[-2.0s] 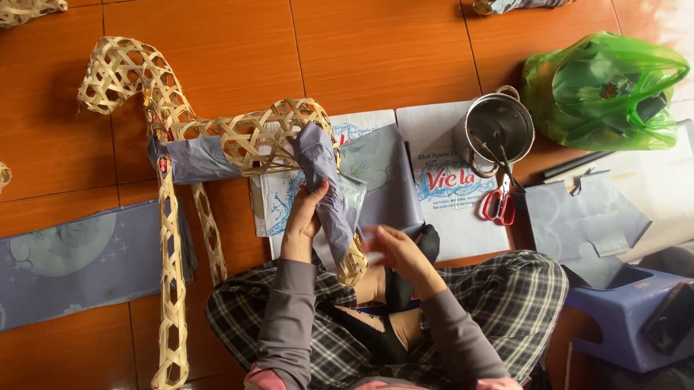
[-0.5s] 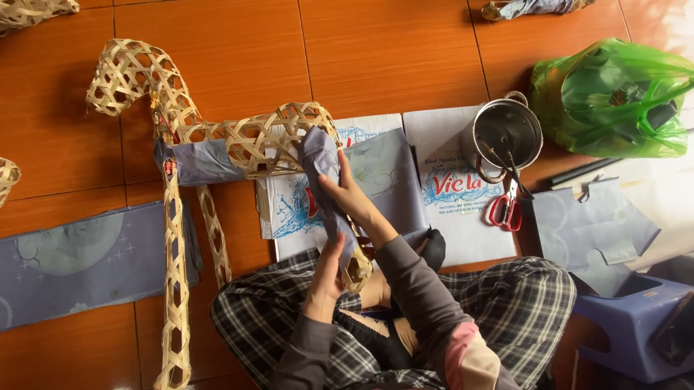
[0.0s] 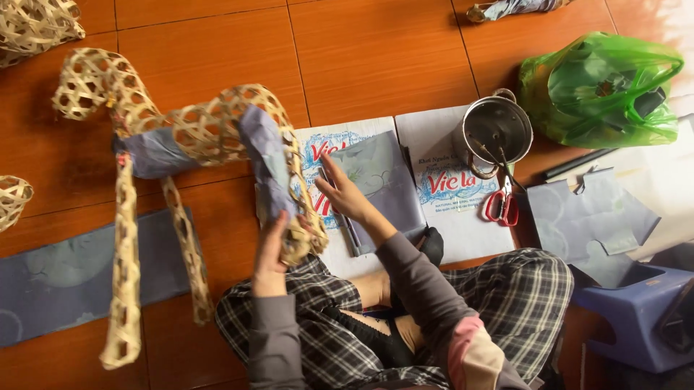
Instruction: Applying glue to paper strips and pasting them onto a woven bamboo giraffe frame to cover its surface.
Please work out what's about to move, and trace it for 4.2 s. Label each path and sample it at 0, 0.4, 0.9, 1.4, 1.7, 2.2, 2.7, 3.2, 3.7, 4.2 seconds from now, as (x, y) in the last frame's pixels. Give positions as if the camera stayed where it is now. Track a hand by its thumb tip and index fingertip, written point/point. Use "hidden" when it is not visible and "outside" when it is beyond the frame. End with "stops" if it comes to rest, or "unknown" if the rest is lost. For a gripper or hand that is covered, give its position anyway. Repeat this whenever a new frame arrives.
long glue brush: (504, 163) (504, 163) (504, 163) (500, 145) (493, 156) (392, 211) (360, 232) (428, 250) (401, 172) (486, 138)
blue-grey patterned paper sheet: (377, 190) (375, 192) (367, 197) (372, 194) (371, 196) (368, 194) (368, 193) (365, 196) (365, 201) (369, 197)
left hand: (289, 214)/(300, 215) (298, 232)/(315, 228) (347, 232)/(348, 231) (348, 232)/(345, 235) (343, 230)/(340, 227) (343, 225)/(345, 227) (338, 222)/(342, 224) stops
right hand: (315, 182)/(323, 153) (366, 222)/(365, 202) (410, 202)/(412, 175) (512, 170)/(508, 156) (494, 181)/(495, 172) (428, 245)/(410, 219) (385, 278)/(377, 250) (453, 294)/(444, 269) (415, 217)/(410, 192) (493, 183)/(493, 170)

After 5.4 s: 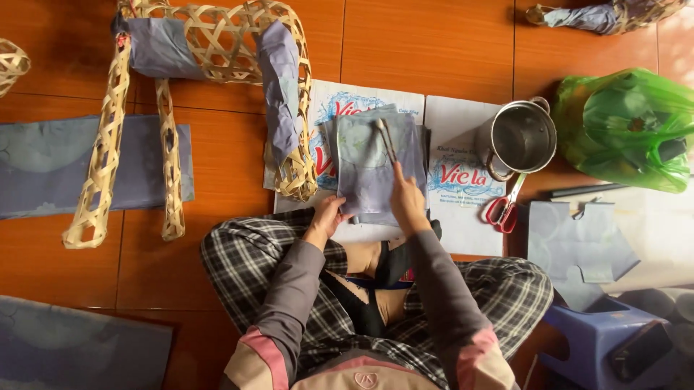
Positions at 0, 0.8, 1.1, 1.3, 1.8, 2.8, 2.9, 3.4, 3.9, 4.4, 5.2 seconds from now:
woven bamboo giraffe frame: (198, 43) (198, 43) (198, 43) (198, 43) (198, 43) (288, 24) (296, 30) (314, 63) (318, 65) (319, 70) (313, 65)
long glue brush: (388, 145) (413, 200) (429, 142) (513, 139) (523, 169) stops
blue-grey patterned paper sheet: (281, 90) (281, 90) (281, 90) (281, 90) (281, 90) (385, 17) (392, 17) (407, 49) (412, 51) (416, 52) (412, 59)
blue-grey patterned paper sheet: (376, 165) (380, 166) (380, 166) (383, 164) (379, 163) (475, 247) (478, 264) (381, 215) (309, 154) (306, 142) (294, 158)
left hand: (346, 195)/(346, 197) (346, 192)/(345, 195) (346, 192)/(344, 196) (352, 192)/(350, 198) (352, 209)/(356, 214) (345, 169)/(356, 151) (375, 199)/(383, 179) (306, 190)/(326, 175) (248, 116)/(235, 103) (261, 115)/(253, 98) (244, 109)/(234, 102)
right hand: (396, 188)/(396, 164) (425, 245)/(424, 218) (433, 171)/(436, 149) (496, 177)/(501, 170) (394, 205)/(388, 201) (512, 254)/(513, 253) (505, 269)/(501, 258) (315, 158)/(334, 156) (250, 105)/(259, 98) (265, 117)/(261, 106) (264, 132)/(266, 117)

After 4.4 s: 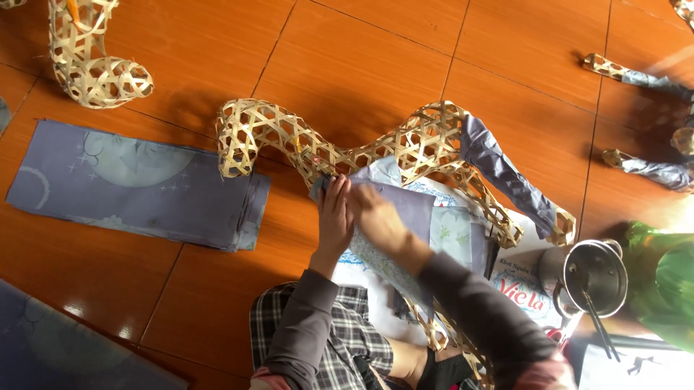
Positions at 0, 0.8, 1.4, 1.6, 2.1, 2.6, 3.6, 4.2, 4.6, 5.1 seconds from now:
woven bamboo giraffe frame: (397, 155) (390, 147) (391, 148) (389, 147) (387, 145) (391, 147) (390, 151) (406, 158) (423, 120) (336, 113)
blue-grey patterned paper sheet: (504, 173) (495, 175) (496, 180) (493, 180) (489, 179) (491, 174) (488, 173) (496, 175) (494, 176) (261, 188)
blue-grey patterned paper sheet: (388, 238) (367, 247) (363, 232) (364, 232) (367, 231) (352, 215) (358, 226) (369, 232) (390, 165) (404, 202)
left hand: (351, 201)/(349, 184) (337, 190)/(327, 179) (347, 189)/(313, 175) (348, 187)/(313, 174) (345, 184)/(313, 173) (330, 225)/(307, 214) (364, 194)/(363, 200) (365, 256)/(339, 248) (367, 277)/(375, 266) (387, 246)/(390, 234)
right hand: (354, 203)/(354, 192) (344, 212)/(347, 196) (384, 286)/(386, 265) (418, 249)/(403, 270) (393, 213)/(373, 217) (338, 249)/(340, 220) (395, 331)/(397, 273) (433, 342)/(423, 299) (513, 382)/(483, 305) (492, 303)/(492, 293)

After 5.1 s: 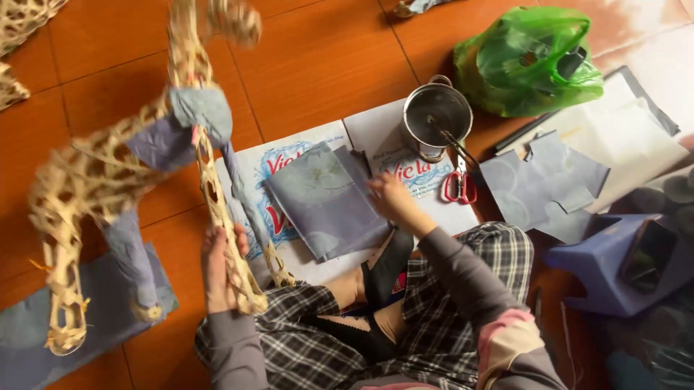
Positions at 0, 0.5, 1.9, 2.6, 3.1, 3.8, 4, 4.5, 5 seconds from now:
woven bamboo giraffe frame: (126, 157) (136, 167) stops
long glue brush: (455, 145) (433, 131) (313, 231) (352, 235) (358, 178) (417, 132) (419, 156) (352, 201) (313, 186)
blue-grey patterned paper sheet: (235, 179) (241, 196) stops
left hand: (219, 225)/(225, 213) (318, 249)/(308, 264) (306, 240)/(309, 241) (307, 239)/(311, 241) (306, 241)/(308, 246) (304, 237)/(285, 233) (306, 234)/(304, 237) (309, 241)/(311, 245) (308, 241)/(311, 243)
right hand: (374, 195)/(369, 188) (445, 158)/(443, 154) (349, 261)/(332, 240) (385, 264)/(375, 244) (380, 212)/(373, 194) (436, 156)/(436, 154) (427, 185)/(423, 179) (373, 217)/(368, 210) (338, 205)/(329, 195)

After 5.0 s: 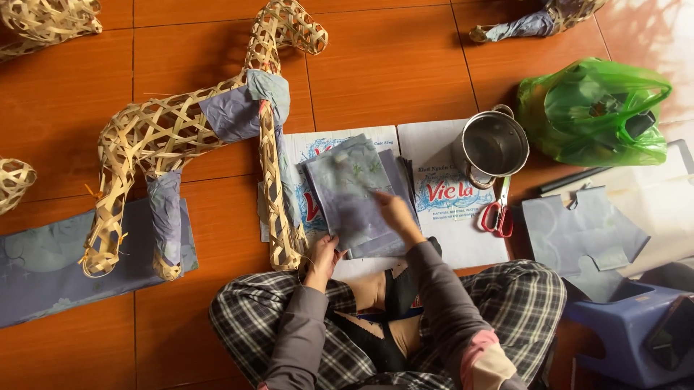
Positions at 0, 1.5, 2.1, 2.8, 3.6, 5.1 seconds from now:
woven bamboo giraffe frame: (198, 122) (198, 122) (198, 122) (198, 122) (199, 121) (227, 136)
long glue brush: (361, 181) (369, 168) (366, 201) (504, 165) (503, 174) (503, 174)
blue-grey patterned paper sheet: (166, 217) (166, 217) (166, 217) (166, 217) (166, 219) (197, 240)
blue-grey patterned paper sheet: (354, 195) (351, 191) (350, 192) (366, 189) (393, 267) (289, 172)
left hand: (337, 234)/(339, 237) (337, 228)/(337, 233) (334, 227)/(333, 230) (349, 226)/(346, 234) (271, 172)/(277, 167) (248, 178)/(253, 184)
right hand: (378, 206)/(370, 194) (383, 203)/(381, 183) (384, 238)/(380, 215) (504, 185)/(506, 187) (433, 266)/(426, 269) (290, 99)/(290, 94)

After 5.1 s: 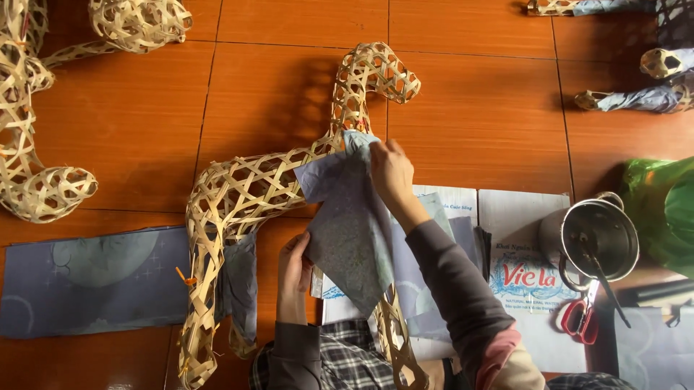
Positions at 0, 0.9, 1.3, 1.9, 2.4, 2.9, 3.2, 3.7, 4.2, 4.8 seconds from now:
woven bamboo giraffe frame: (291, 179) (289, 178) (283, 182) (286, 179) (294, 189) (289, 195) (289, 191) (274, 150) (266, 129) (266, 129)
long glue brush: (603, 278) (603, 278) (603, 278) (603, 278) (603, 278) (603, 278) (603, 278) (603, 278) (603, 278) (592, 249)
blue-grey patterned paper sheet: (241, 287) (244, 285) (242, 288) (247, 289) (245, 311) (238, 329) (237, 314) (224, 255) (211, 219) (211, 219)
blue-grey patterned paper sheet: (352, 233) (362, 237) (358, 259) (376, 231) (368, 208) (369, 226) (365, 215) (347, 180) (329, 155) (329, 155)
blue-grey patterned paper sheet: (423, 265) (423, 265) (423, 265) (423, 265) (423, 265) (423, 265) (423, 265) (423, 265) (414, 255) (408, 254)
left hand: (307, 232)/(312, 239) (346, 195)/(344, 182) (368, 186)/(347, 164) (375, 182)/(351, 158) (367, 238)/(370, 237) (360, 248)/(348, 228) (378, 216)/(381, 222) (337, 246)/(372, 244) (394, 299)/(374, 291) (377, 298)/(370, 293)
right hand: (370, 155)/(370, 149) (351, 173)/(369, 152) (361, 233)/(367, 205) (399, 236)/(370, 239) (357, 249)/(358, 214) (376, 314)/(390, 275) (382, 324)/(373, 335) (349, 262)/(332, 261) (403, 300)/(413, 272) (587, 267)/(595, 269)

